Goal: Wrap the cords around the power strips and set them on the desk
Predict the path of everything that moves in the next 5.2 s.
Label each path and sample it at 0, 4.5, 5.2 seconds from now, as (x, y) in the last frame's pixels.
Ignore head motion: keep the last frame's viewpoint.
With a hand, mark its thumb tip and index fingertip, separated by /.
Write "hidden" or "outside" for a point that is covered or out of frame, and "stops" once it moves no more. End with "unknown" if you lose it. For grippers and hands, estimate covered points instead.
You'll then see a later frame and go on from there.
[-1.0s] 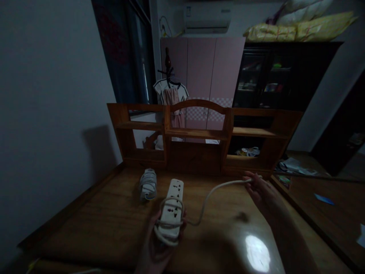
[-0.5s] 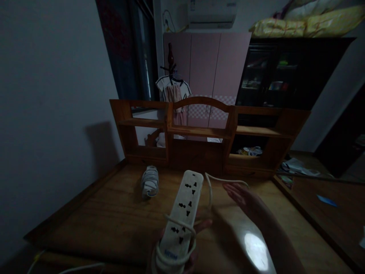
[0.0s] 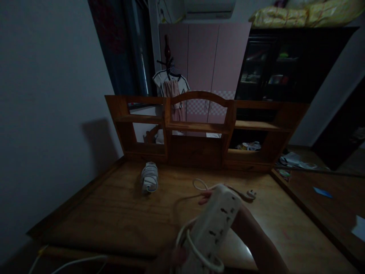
white power strip with cord: (211, 232) (183, 227) (205, 244)
left hand: (185, 255)/(207, 247) (156, 229)/(193, 240) (204, 230)/(204, 217)
right hand: (223, 187)/(206, 197) (222, 166)/(232, 159) (214, 200)/(214, 207)

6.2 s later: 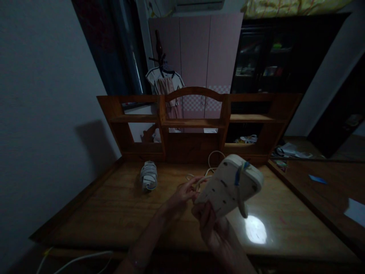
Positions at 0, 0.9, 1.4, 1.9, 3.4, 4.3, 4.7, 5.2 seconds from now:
white power strip with cord: (227, 190) (195, 200) (182, 214) (183, 220) (175, 222) (183, 230) (181, 229) (171, 225)
right hand: (207, 204)/(200, 205) (214, 195)/(217, 178) (217, 232)/(216, 228) (220, 233)/(218, 238) (220, 234)/(217, 237) (227, 232)/(232, 242) (220, 227)/(226, 239) (218, 227)/(210, 216)

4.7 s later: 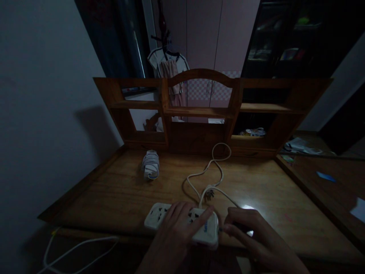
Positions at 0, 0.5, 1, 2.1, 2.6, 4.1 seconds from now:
white power strip with cord: (182, 224) (172, 218) (171, 216) (164, 216) (164, 217) (172, 236)
left hand: (190, 230)/(213, 208) (171, 228)/(198, 198) (170, 227)/(196, 196) (169, 218)/(194, 201) (169, 221)/(191, 197) (175, 224)/(171, 197)
right hand: (225, 226)/(231, 238) (222, 224)/(214, 213) (234, 227)/(220, 213) (225, 229)/(222, 240) (224, 241)/(215, 245) (220, 241)/(206, 231)

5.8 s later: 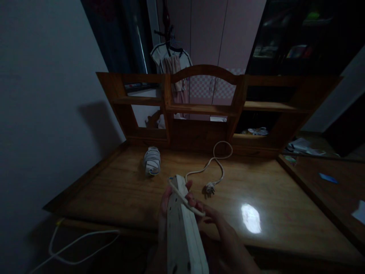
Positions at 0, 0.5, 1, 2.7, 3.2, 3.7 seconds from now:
white power strip with cord: (182, 232) (186, 223) (192, 215) (360, 258) (322, 255) (214, 252)
left hand: (176, 187)/(190, 182) (173, 175)/(189, 178) (163, 187)/(192, 180) (169, 153)/(181, 144) (204, 136)/(207, 139) (255, 175)/(250, 174)

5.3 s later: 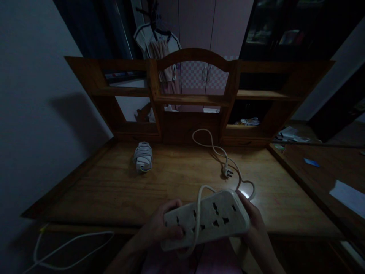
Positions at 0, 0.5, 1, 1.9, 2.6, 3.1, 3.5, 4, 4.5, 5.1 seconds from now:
white power strip with cord: (204, 221) (207, 231) (199, 237) (183, 220) (173, 230) (177, 231) (180, 221) (180, 218) (182, 217) (177, 222)
left hand: (182, 237)/(181, 216) outside/(208, 245) outside/(196, 243) (181, 244)/(172, 204) (167, 203)/(188, 222) (179, 208)/(185, 208) (181, 207)/(182, 200) (182, 206)/(183, 199) (183, 204)/(183, 198) (176, 198)/(192, 216)
right hand: (226, 215)/(224, 206) (207, 224)/(198, 203) (229, 205)/(230, 212) (222, 213)/(221, 214) (225, 212)/(224, 212) (225, 210)/(223, 210) (219, 211)/(216, 211) (218, 211)/(218, 212) (218, 209)/(221, 211) (218, 212)/(221, 213)

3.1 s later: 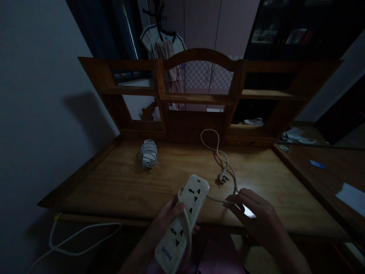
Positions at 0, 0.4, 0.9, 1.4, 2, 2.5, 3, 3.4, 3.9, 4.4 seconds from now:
white power strip with cord: (182, 222) (185, 213) (185, 210) (187, 210) (182, 214) (183, 202) (187, 193) (203, 193) (227, 183) (197, 190)
left hand: (184, 201)/(190, 201) (186, 200)/(187, 194) (187, 199)/(187, 194) (188, 198)/(188, 192) (181, 192)/(197, 209) (174, 189)/(194, 191) (180, 186)/(199, 184) (189, 192)/(206, 179) (195, 208)/(211, 217) (216, 209)/(198, 186)
right hand: (229, 204)/(227, 204) (223, 205)/(220, 205) (222, 205)/(222, 206) (222, 203)/(225, 206) (222, 206)/(225, 207) (213, 221)/(218, 227) (211, 232)/(206, 210) (216, 208)/(211, 210) (236, 202)/(236, 207) (212, 221)/(210, 205)

